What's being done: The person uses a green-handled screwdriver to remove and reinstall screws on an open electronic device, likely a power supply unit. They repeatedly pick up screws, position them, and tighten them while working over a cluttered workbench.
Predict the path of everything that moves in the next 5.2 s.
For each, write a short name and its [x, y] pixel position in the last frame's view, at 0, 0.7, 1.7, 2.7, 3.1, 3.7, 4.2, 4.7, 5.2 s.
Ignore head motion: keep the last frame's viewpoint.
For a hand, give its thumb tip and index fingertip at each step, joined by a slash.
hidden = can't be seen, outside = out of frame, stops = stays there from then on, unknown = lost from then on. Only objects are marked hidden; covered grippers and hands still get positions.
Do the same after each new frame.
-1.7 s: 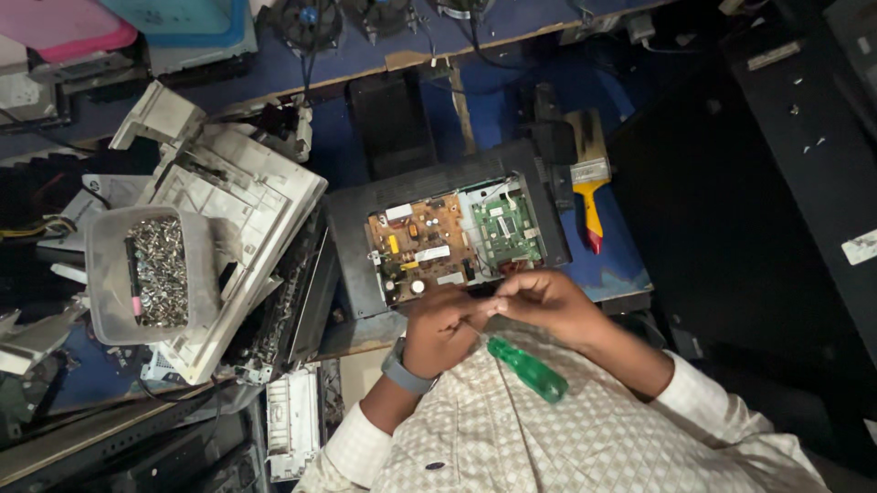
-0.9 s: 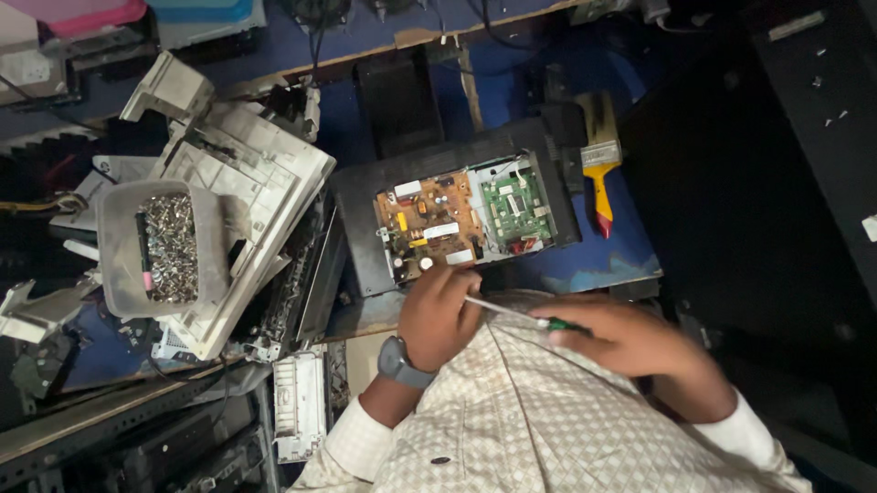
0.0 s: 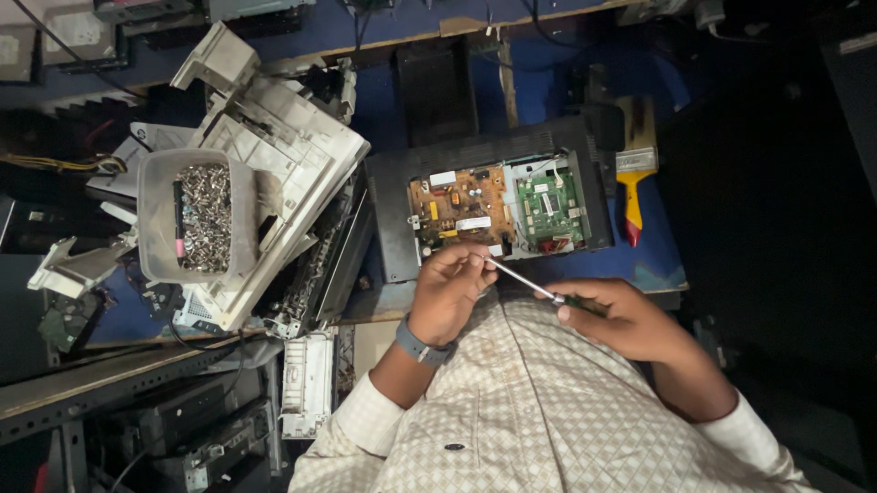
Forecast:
green-handled screwdriver: [559, 299] [558, 310] [637, 274] [631, 185] [630, 184] [630, 185] [630, 187] [635, 189] [631, 195]
left hand: [475, 260]/[484, 253] [483, 268]/[488, 263] [539, 281]/[551, 270] [591, 205]/[607, 198] [589, 207]/[604, 201] [589, 209]/[608, 198] [588, 208]/[607, 200] [589, 208]/[609, 199] [592, 215]/[612, 199]
right hand: [559, 317]/[540, 296] [563, 325]/[540, 310] [658, 284]/[690, 244] [623, 206]/[652, 154] [622, 205]/[648, 156] [620, 204]/[646, 159] [617, 206]/[646, 161] [613, 209]/[653, 167] [608, 207]/[643, 172]

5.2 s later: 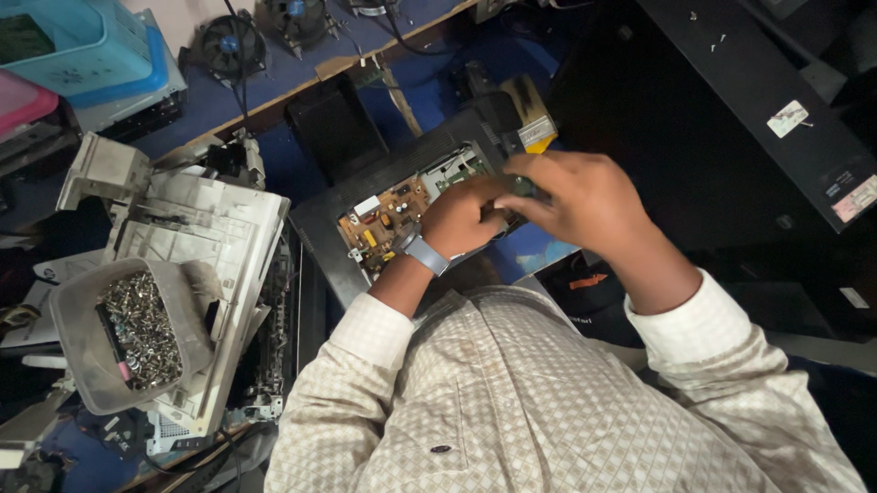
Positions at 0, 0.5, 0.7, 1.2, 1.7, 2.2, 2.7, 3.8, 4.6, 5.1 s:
green-handled screwdriver: [522, 189] [511, 194] [500, 199] [507, 191] [518, 186] [505, 186] [502, 199] [528, 202] [530, 218] [515, 224]
left hand: [502, 215]/[513, 196] [504, 212]/[507, 198] [514, 216]/[510, 193] [512, 213]/[522, 183] [524, 211]/[526, 186] [522, 208]/[525, 175] [516, 220]/[520, 192] [530, 218]/[521, 188] [528, 237]/[521, 215] [509, 238]/[506, 222]
right hand: [502, 209]/[516, 169] [492, 215]/[498, 169] [514, 205]/[503, 169] [517, 200]/[513, 168] [495, 204]/[514, 168] [516, 194]/[511, 174] [481, 233]/[519, 204] [496, 206]/[539, 179] [496, 251]/[522, 215] [481, 244]/[523, 237]

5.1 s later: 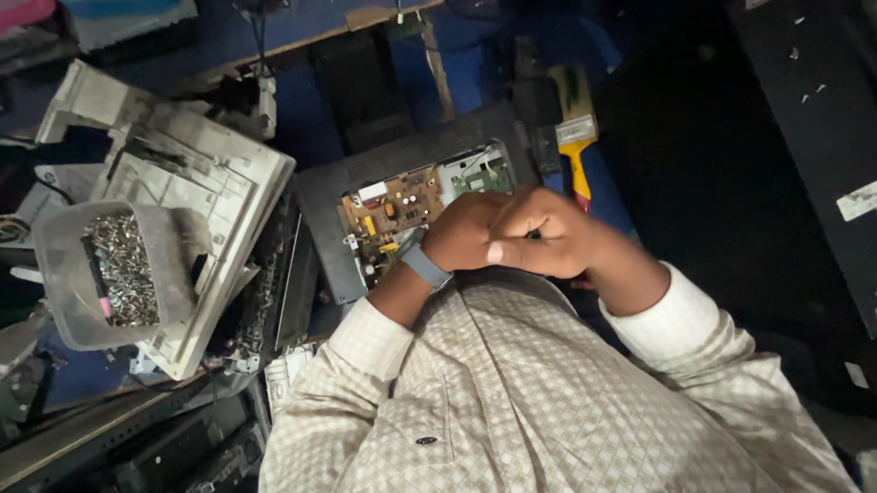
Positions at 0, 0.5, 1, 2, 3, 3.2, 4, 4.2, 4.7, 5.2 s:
green-handled screwdriver: [532, 234] [507, 217] [510, 218] [587, 247] [405, 242] [419, 246] [493, 305] [494, 309] [478, 283] [522, 285]
left hand: [522, 244]/[522, 227] [529, 236]/[531, 213] [530, 225]/[535, 216] [540, 247]/[543, 236] [429, 274]/[436, 268] [438, 276]/[442, 268] [481, 318]/[477, 297] [477, 319]/[472, 306] [466, 311]/[465, 308] [461, 320]/[459, 307]
right hand: [495, 254]/[538, 252] [540, 178]/[542, 227] [528, 208]/[567, 234] [629, 220]/[579, 245] [811, 109]/[817, 97] [813, 103]/[810, 105] [491, 312]/[484, 271] [488, 316]/[480, 280] [475, 308]/[473, 286] [519, 293]/[531, 265]

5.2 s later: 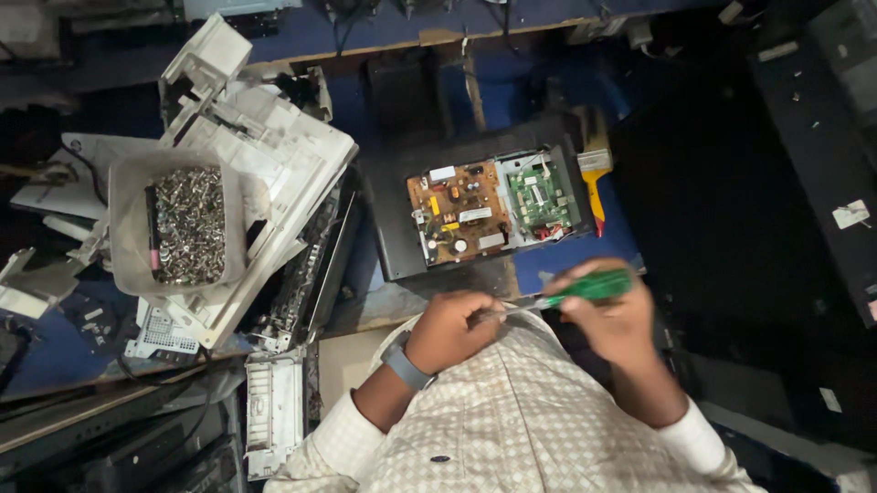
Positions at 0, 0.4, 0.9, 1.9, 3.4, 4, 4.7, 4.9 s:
green-handled screwdriver: [565, 294] [596, 285] [597, 284] [599, 279] [566, 217] [563, 218] stops
left hand: [499, 323]/[496, 311] [480, 296]/[486, 288] [489, 301]/[493, 285] [495, 309]/[500, 299] [522, 235]/[517, 236] stops
right hand: [563, 301]/[576, 276] [607, 283]/[629, 259] [608, 283]/[630, 258] [604, 275]/[620, 260] [550, 229]/[573, 201] [545, 231]/[568, 202] stops

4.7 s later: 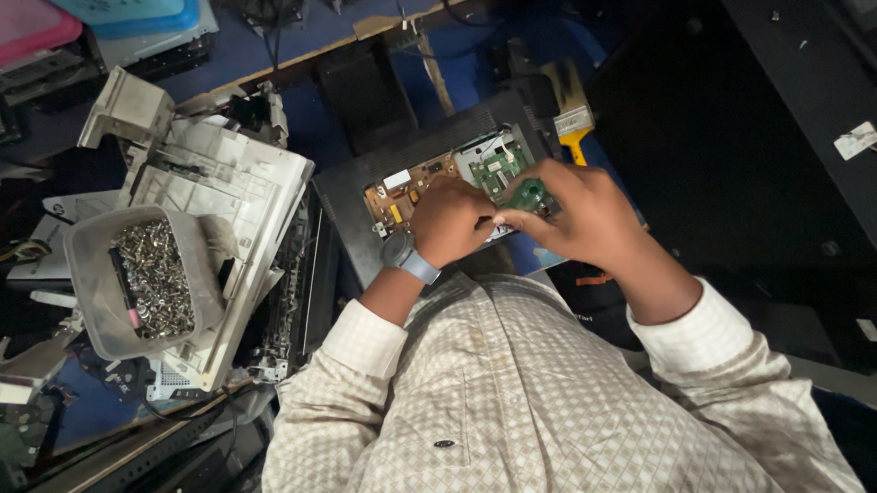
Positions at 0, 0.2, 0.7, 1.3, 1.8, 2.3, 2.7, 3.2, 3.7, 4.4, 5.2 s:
green-handled screwdriver: [522, 201] [521, 200] [525, 200] [525, 201] [528, 203] [527, 202] [518, 205] [504, 205] [503, 212] [534, 197] [519, 219]
left hand: [498, 223]/[492, 218] [498, 224]/[491, 219] [493, 222]/[487, 222] [491, 222]/[491, 223] [491, 217]/[499, 209] [508, 220]/[511, 205] [509, 229]/[514, 206] [512, 219]/[519, 188] [512, 217]/[521, 191] [525, 233]/[518, 211] [520, 232]/[506, 218]
right hand: [499, 224]/[519, 187] [498, 222]/[520, 186] [500, 221]/[519, 185] [505, 224]/[523, 188] [496, 225]/[535, 187] [481, 215]/[535, 191] [516, 223]/[520, 183] [520, 224]/[508, 184] [505, 222]/[510, 185] [499, 200]/[543, 194] [498, 236]/[533, 215]

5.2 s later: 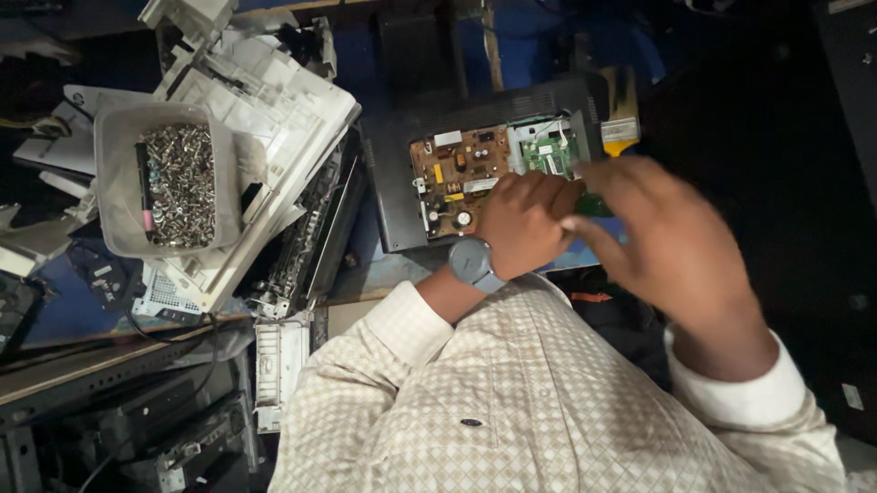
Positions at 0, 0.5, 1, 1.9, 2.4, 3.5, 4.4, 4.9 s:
green-handled screwdriver: [586, 205] [584, 199] [592, 201] [582, 188] [581, 199] [578, 194] [464, 201] [430, 189]
left hand: [576, 221]/[566, 204] [525, 211]/[520, 201] [564, 216]/[564, 199] [572, 206]/[593, 168] [573, 218]/[589, 194] [556, 206]/[579, 184] [473, 214]/[478, 191] [431, 209]/[422, 184]
right hand: [570, 214]/[613, 200] [587, 164]/[642, 206] [552, 202]/[614, 207] [596, 200]/[603, 167] [582, 213]/[594, 179] [597, 207]/[586, 170] [664, 205]/[680, 163] [606, 176]/[609, 160]

